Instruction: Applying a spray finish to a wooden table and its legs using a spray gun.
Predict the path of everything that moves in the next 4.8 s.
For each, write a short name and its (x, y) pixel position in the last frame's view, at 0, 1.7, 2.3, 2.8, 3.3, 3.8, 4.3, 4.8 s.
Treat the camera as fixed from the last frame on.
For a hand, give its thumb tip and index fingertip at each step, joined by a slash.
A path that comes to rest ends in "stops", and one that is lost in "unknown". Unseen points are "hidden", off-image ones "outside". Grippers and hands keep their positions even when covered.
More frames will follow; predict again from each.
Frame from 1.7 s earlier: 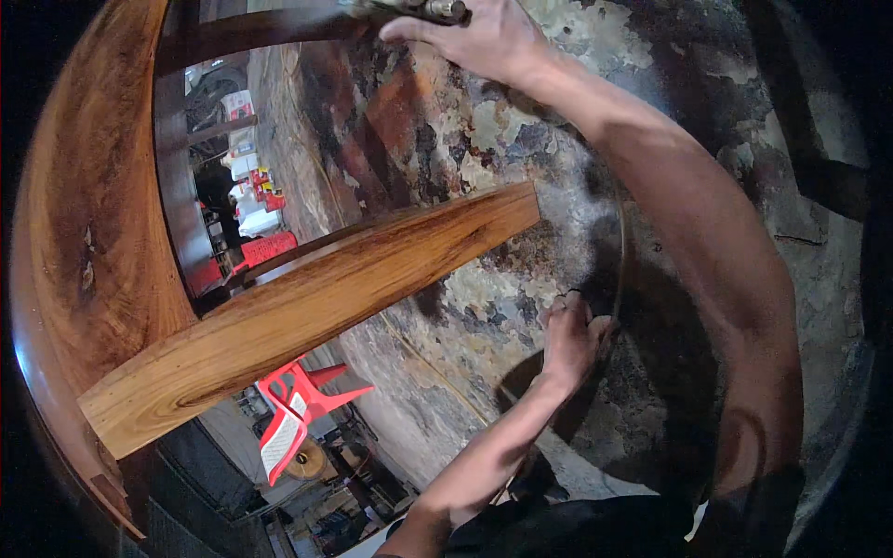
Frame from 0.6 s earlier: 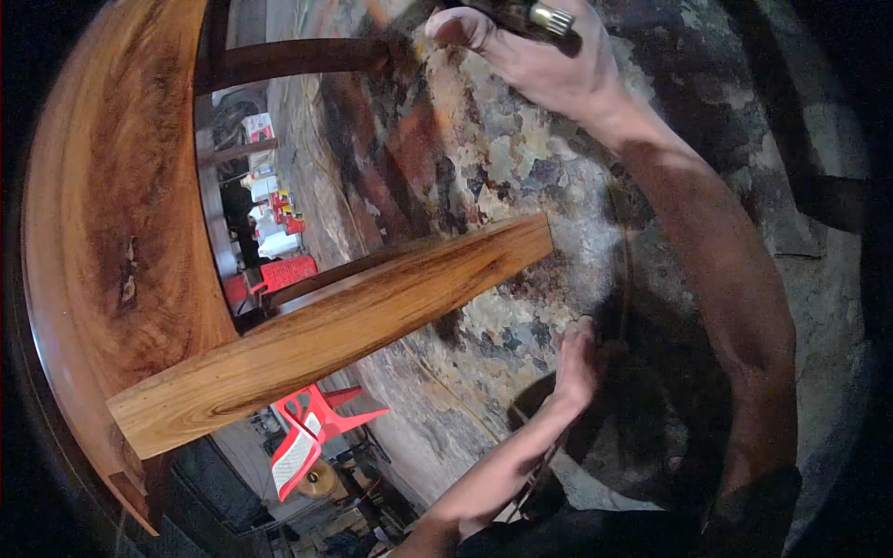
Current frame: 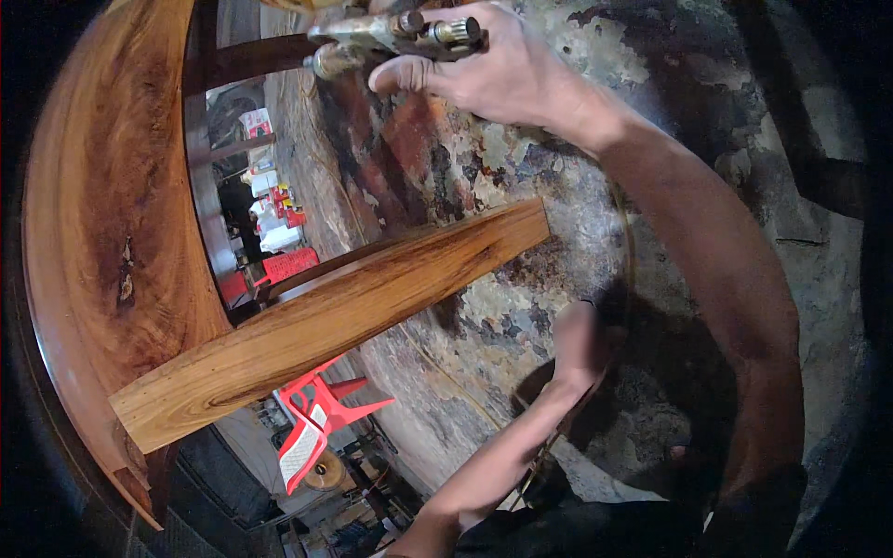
metal spray gun with amber cup: (380, 32) (575, 135) (387, 53) (368, 79) (362, 108) (356, 52) (369, 71) (379, 71)
yellowish air hose: (628, 272) (685, 430) (619, 247) (613, 233) (618, 225) (618, 229) (624, 230) (627, 236)
left hand: (615, 329)/(595, 314) (627, 261)/(614, 265) (628, 304)/(620, 294) (631, 311)/(629, 306) (641, 318)/(634, 291) (639, 311)/(634, 292) (636, 312)/(631, 284) (648, 312)/(636, 276)
right hand: (370, 95)/(381, 64) (603, 194)/(601, 167) (390, 76)/(392, 41) (389, 116)/(366, 87) (398, 163)/(404, 117) (394, 88)/(385, 48) (426, 65)/(429, 66) (452, 56)/(445, 68)

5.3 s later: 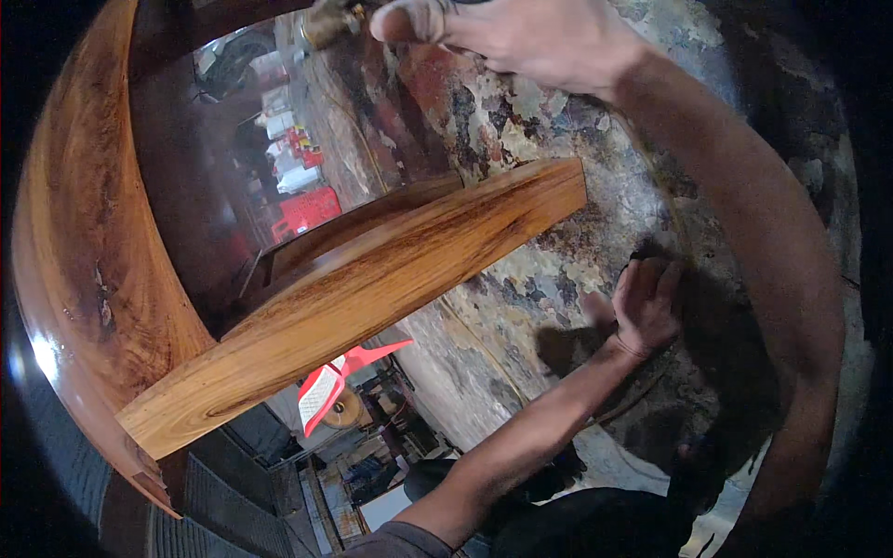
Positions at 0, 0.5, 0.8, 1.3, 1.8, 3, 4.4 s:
metal spray gun with amber cup: (342, 17) (350, 48) (344, 38) (363, 6) hidden outside outside
yellowish air hose: (681, 237) (670, 220) (670, 229) (680, 216) (680, 220) (697, 215) (697, 185)
left hand: (673, 294)/(675, 261) (680, 294)/(672, 269) (670, 307)/(669, 280) (676, 302)/(670, 262) stops
right hand: outside (407, 66)/(431, 70) (438, 78)/(388, 45) (484, 59)/outside outside outside outside

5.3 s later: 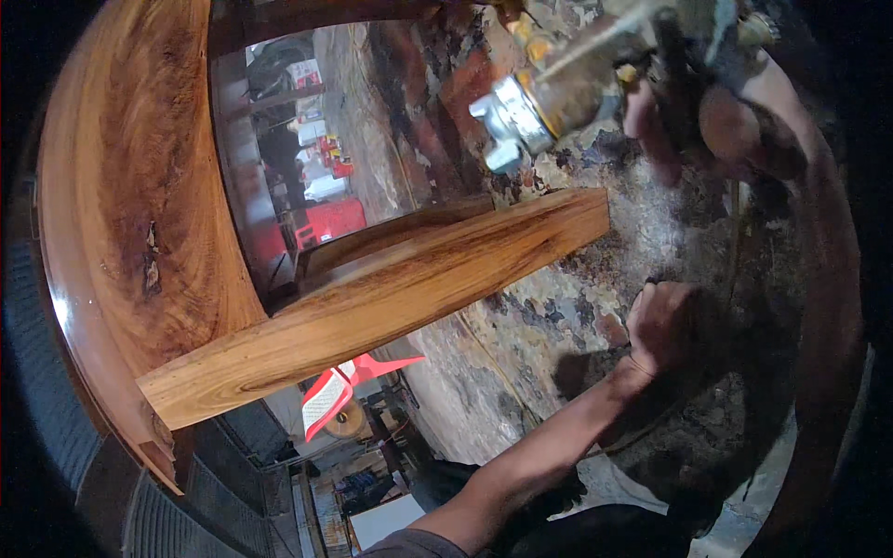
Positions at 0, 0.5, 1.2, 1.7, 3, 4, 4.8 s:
metal spray gun with amber cup: (607, 63) (602, 53) (594, 39) outside outside outside outside
yellowish air hose: (734, 272) (702, 247) (735, 353) (624, 388) (707, 358) (687, 331) (694, 339)
left hand: (688, 301)/(690, 285) (677, 304)/(678, 284) (682, 301)/(683, 285) (698, 310)/(698, 295) (690, 405)/(692, 387) (668, 435)/(679, 424) (671, 457)/(672, 441)
right hand: outside/(615, 49) outside (603, 6)/(598, 10) outside (447, 32)/(507, 28) (571, 38)/(613, 49) outside/(683, 38)

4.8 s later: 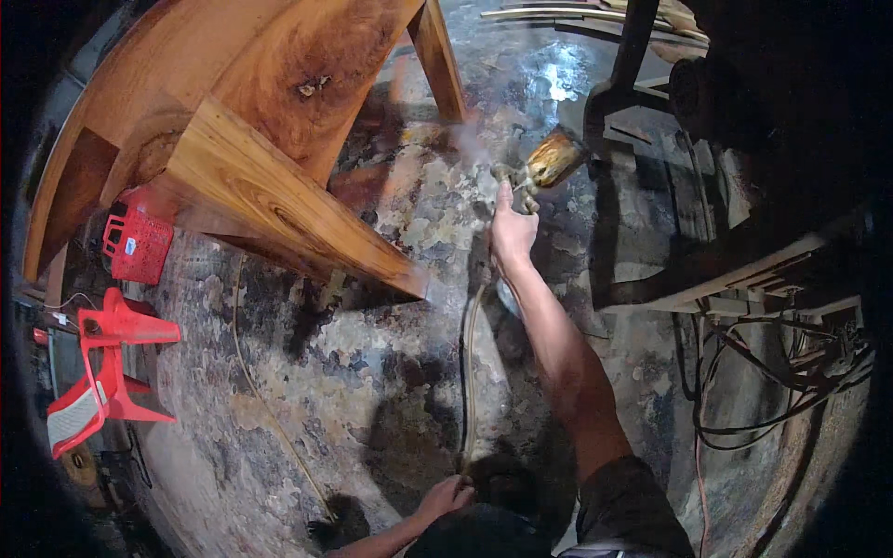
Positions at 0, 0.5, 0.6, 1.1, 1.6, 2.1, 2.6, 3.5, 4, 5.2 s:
metal spray gun with amber cup: (523, 177) (557, 140) (550, 153) (566, 134) (573, 88) (551, 170) (547, 122) (542, 179) (585, 270) (611, 254)
yellowish air hose: (470, 398) (476, 377) (482, 376) (511, 369) (503, 355) (506, 373) (467, 363) (482, 382) (515, 438) (550, 433)
left hand: (472, 489)/(467, 482) (457, 476)/(451, 466) (458, 475)/(451, 463) (472, 474)/(467, 462) (463, 469)/(458, 457) (444, 486)/(438, 472) (445, 472)/(437, 462) (424, 467)/(419, 460) (424, 479)/(414, 469) (454, 484)/(439, 472)
right hand: (508, 184)/(512, 207) (551, 152)/(528, 169) (539, 160)/(527, 186) (554, 140)/(547, 170) (564, 96)/(545, 118) (524, 179)/(523, 195) (534, 137)/(515, 159) (532, 201)/(524, 200) (589, 313)/(576, 297) (617, 299)/(601, 286)

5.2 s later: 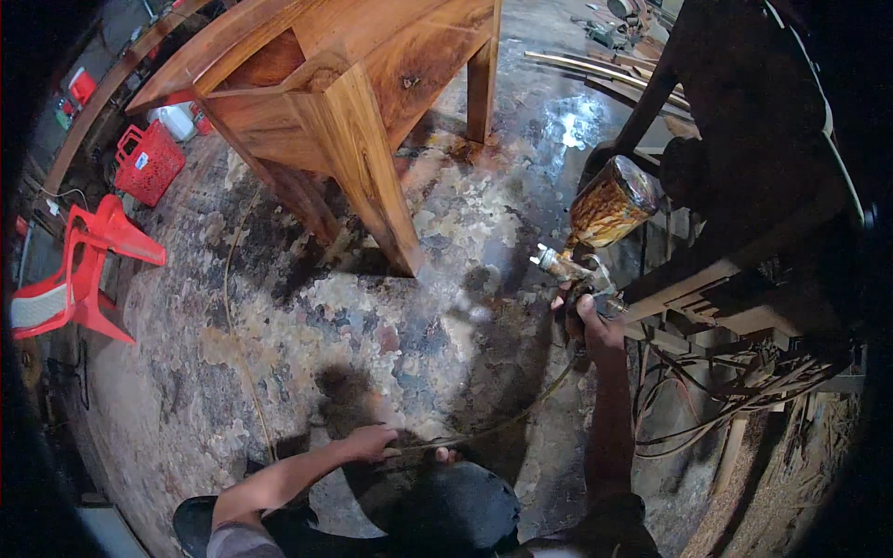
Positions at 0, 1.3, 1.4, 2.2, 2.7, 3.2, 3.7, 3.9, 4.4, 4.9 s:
metal spray gun with amber cup: (579, 265) (522, 210) (519, 212) (525, 160) (487, 182) (482, 153) (465, 187) (435, 181) (432, 177) (449, 156)
yellowish air hose: (495, 425) (521, 437) (522, 435) (541, 349) (537, 364) (544, 265) (542, 336) (416, 340) (427, 320) (450, 290)
left hand: (400, 455)/(387, 442) (433, 417)/(428, 410) (436, 412)/(430, 404) (473, 408)/(471, 392) (483, 370)/(484, 356) (481, 372)/(474, 369) stops
right hand: (577, 298)/(566, 289) (525, 229)/(527, 239) (522, 232)/(525, 242) (552, 169)/(525, 192) (493, 195)/(504, 205) (506, 158)/(493, 181) (467, 204)/(469, 213) (440, 189)/(438, 211) (437, 187)/(439, 213) (456, 162)/(445, 198)

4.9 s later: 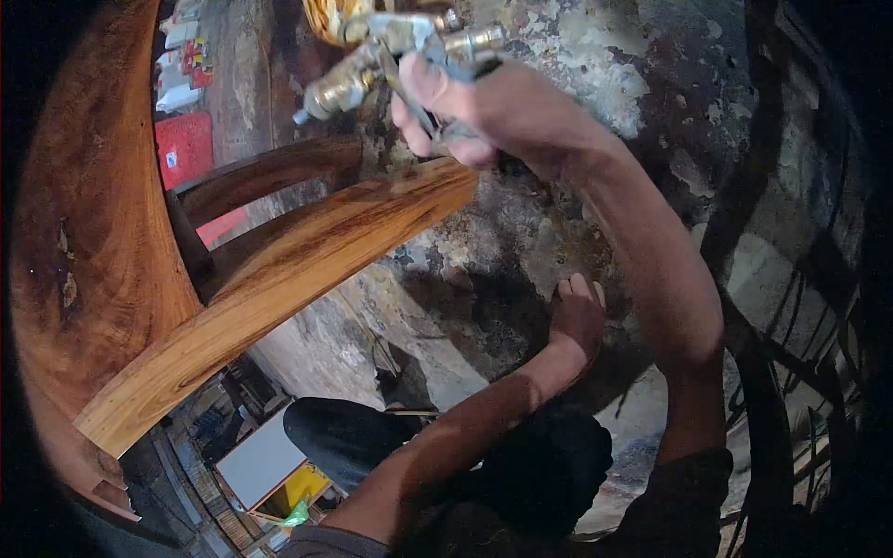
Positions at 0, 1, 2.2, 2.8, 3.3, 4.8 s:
metal spray gun with amber cup: (384, 49) (301, 31) (522, 85) (666, 309) (738, 332) (663, 347)
yellowish air hose: (465, 354) (551, 208) (596, 391) (579, 451) (554, 383) (535, 399)
left hand: (586, 307)/(582, 298) (588, 313)/(584, 296) (595, 302)/(594, 282) (502, 359)/(507, 355) (389, 357)/(386, 355) (404, 349)/(401, 340)
right hand: (390, 74)/(431, 133) (311, 24)/(350, 77) (504, 128)/(543, 121) (635, 357)/(642, 338) (752, 387)/(679, 371) (619, 357)/(622, 335)

